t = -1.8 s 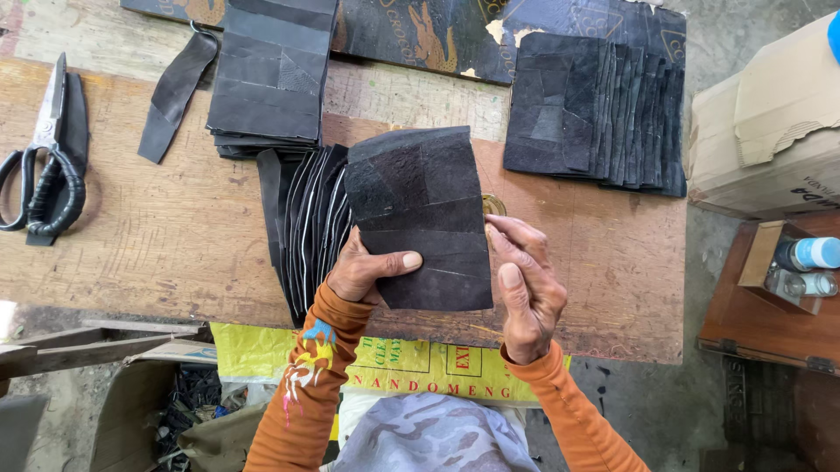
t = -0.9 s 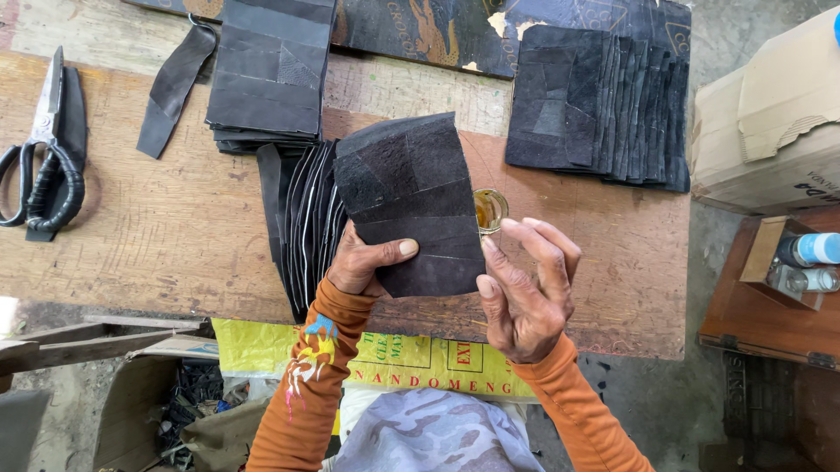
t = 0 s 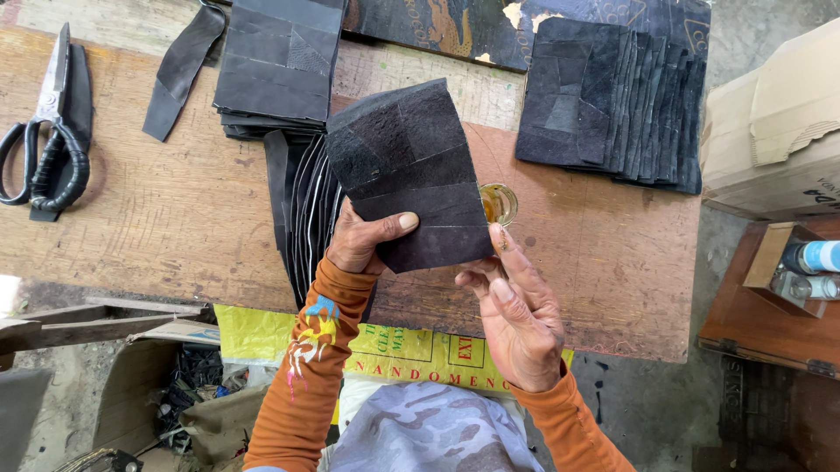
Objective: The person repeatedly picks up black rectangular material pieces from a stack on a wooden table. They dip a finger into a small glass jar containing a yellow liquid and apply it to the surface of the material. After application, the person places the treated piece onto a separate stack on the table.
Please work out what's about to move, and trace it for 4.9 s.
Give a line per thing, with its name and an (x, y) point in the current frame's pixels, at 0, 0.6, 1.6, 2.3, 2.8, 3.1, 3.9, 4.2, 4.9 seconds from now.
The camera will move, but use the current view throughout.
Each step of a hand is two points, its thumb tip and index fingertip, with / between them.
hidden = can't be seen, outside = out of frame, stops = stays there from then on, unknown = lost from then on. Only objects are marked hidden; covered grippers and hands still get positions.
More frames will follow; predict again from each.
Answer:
black patchwork leather sheet: (409, 178) (412, 179) (411, 181) (432, 215) (425, 199) (432, 216) (451, 255) (445, 129) (567, 87)
left hand: (410, 218)/(404, 170) (411, 217)/(402, 166) (409, 219)/(402, 170) (424, 251)/(431, 201) (414, 257)/(414, 198) (409, 243)/(415, 196) (428, 274)/(450, 231) (406, 146)/(416, 86) (555, 69)/(544, 14)
right hand: (501, 287)/(496, 231) (490, 279)/(497, 234) (489, 277)/(502, 234) (493, 239)/(498, 192) (568, 257)/(559, 238) (567, 251)/(579, 215) (560, 192)/(593, 135) (594, 220)/(634, 170) (581, 222)/(618, 185)

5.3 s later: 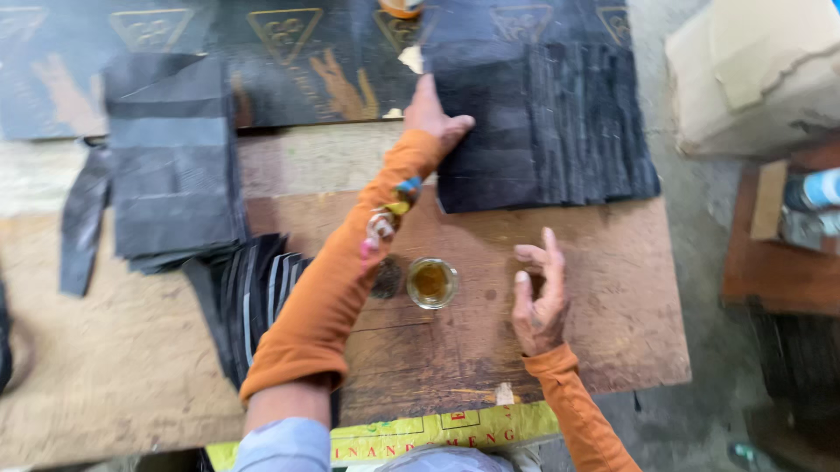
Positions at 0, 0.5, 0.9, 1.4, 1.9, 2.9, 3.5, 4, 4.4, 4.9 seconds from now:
narrow black leather strip: (304, 332) (304, 332) (304, 332) (311, 330) (302, 361) (383, 389) (398, 436) stops
left hand: (474, 119)/(438, 74) (216, 210)/(202, 183) (323, 360)/(291, 325) (301, 358)/(289, 348) (280, 394)/(294, 361) (376, 376)/(367, 320) (392, 430)/(393, 325) (394, 432)/(397, 326) (388, 423)/(387, 317) (391, 424)/(390, 318)
right hand: (525, 272)/(549, 230) (449, 306)/(474, 223) (414, 323)/(404, 265) (447, 307)/(428, 282) (447, 310)/(424, 295) (421, 308)/(419, 301) (413, 376)/(413, 312) (415, 377)/(410, 322) (416, 388)/(407, 349) (420, 395)/(411, 352)

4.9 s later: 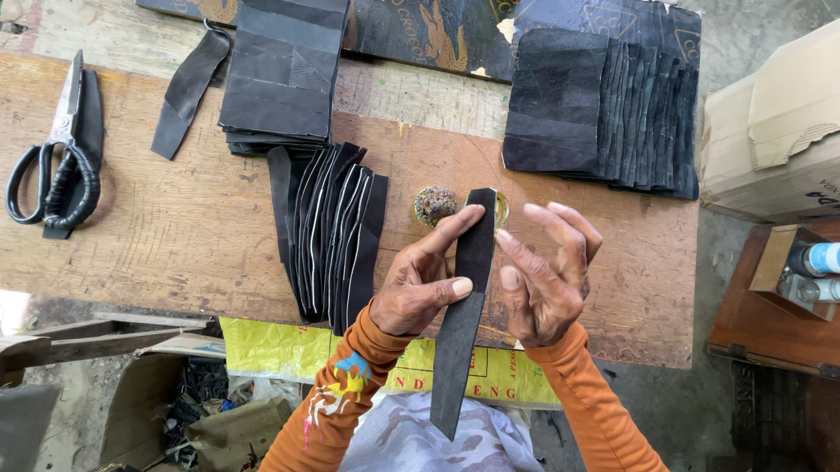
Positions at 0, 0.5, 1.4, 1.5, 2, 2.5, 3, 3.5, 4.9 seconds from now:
narrow black leather strip: (463, 308) (461, 288) (467, 243) (467, 246) (468, 246) (472, 240) (473, 231) (460, 214) (441, 204)
left hand: (468, 292)/(477, 214) (464, 274)/(456, 195) (464, 263)/(462, 202) (469, 264)/(465, 198) (472, 261)/(465, 194) (475, 273)/(472, 202) (475, 270)/(473, 206) (476, 274)/(456, 184) (458, 247)/(431, 173)
right hand: (503, 268)/(501, 234) (518, 278)/(511, 242) (499, 286)/(501, 234) (500, 284)/(495, 234) (501, 283)/(495, 235) (500, 280)/(498, 228) (501, 279)/(496, 232) (495, 292)/(489, 258) (487, 307)/(479, 272)

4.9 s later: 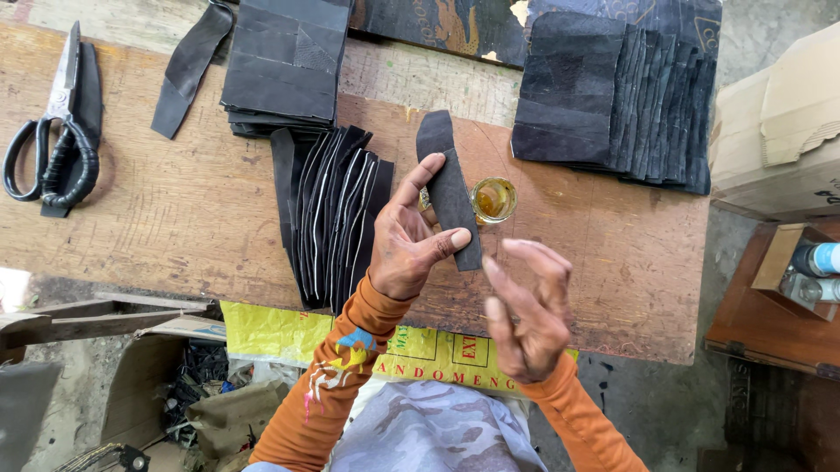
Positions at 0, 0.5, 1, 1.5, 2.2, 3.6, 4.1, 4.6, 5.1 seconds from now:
narrow black leather strip: (450, 191) (455, 199) (478, 224) (468, 219) (477, 237) (608, 79) (597, 71) stops
left hand: (467, 236)/(441, 158) (469, 245)/(449, 162) (477, 269)/(472, 191) (466, 244)/(463, 191) (473, 249)/(473, 195) (599, 93)/(614, 25) (608, 80)/(629, 5) (286, 68)/(239, 7) (281, 88)/(247, 52)
right hand: (495, 299)/(488, 262) (502, 286)/(486, 246) (507, 244)/(498, 203) (513, 280)/(486, 263) (515, 249)/(511, 217) (577, 221)/(609, 187) (568, 222)/(596, 187) (534, 224)/(532, 201) (503, 224)/(487, 201)

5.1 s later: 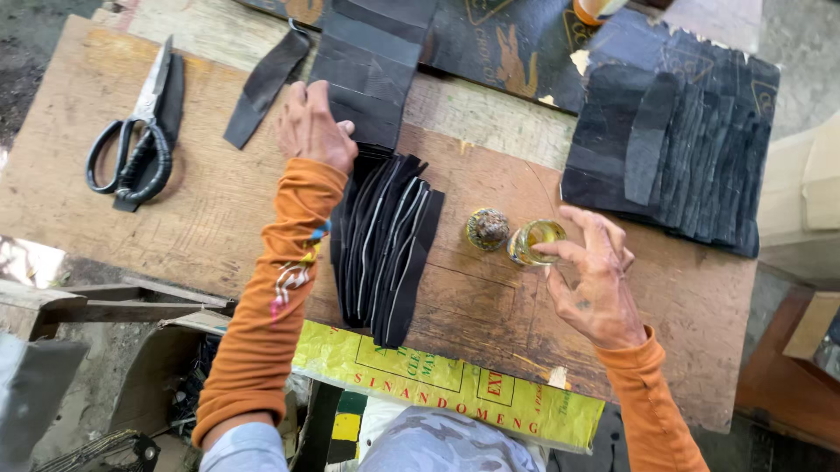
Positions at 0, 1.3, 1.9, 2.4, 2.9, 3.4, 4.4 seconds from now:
black patchwork leather sheet: (367, 63) (367, 71) (380, 61) (392, 88) (372, 96) (489, 301) (489, 331)
left hand: (348, 126)/(323, 93) (329, 70)/(321, 64) (334, 73)/(339, 59) (348, 106)/(358, 72) (367, 137)/(353, 121) (454, 295)/(454, 239) (476, 323)/(487, 296)
right hand: (548, 277)/(535, 254) (542, 284)/(531, 253) (549, 277)/(539, 259) (532, 280)/(531, 254) (537, 268)/(542, 256) (555, 275)/(618, 218) (583, 301)/(592, 262)

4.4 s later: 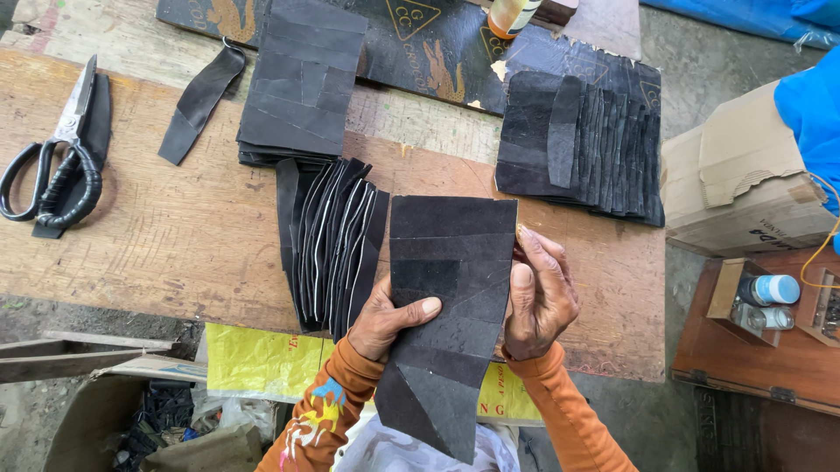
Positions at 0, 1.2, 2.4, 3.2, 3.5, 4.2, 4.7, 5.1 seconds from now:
black patchwork leather sheet: (446, 315) (439, 285) (432, 266) (415, 263) (421, 257) (429, 255) (436, 270) (444, 286)
left hand: (432, 304)/(440, 279) (432, 289)/(433, 253) (427, 273)/(426, 245) (403, 295)/(402, 255) (412, 288)/(411, 250) (421, 287)/(423, 257) (421, 307)/(424, 254) (425, 319)/(442, 279)
right hand: (523, 264)/(526, 229) (512, 284)/(507, 252) (499, 292)/(495, 247) (477, 255)/(477, 244) (478, 250)/(489, 237) (499, 273)/(493, 228) (502, 263)/(502, 206) (516, 247)/(521, 191)

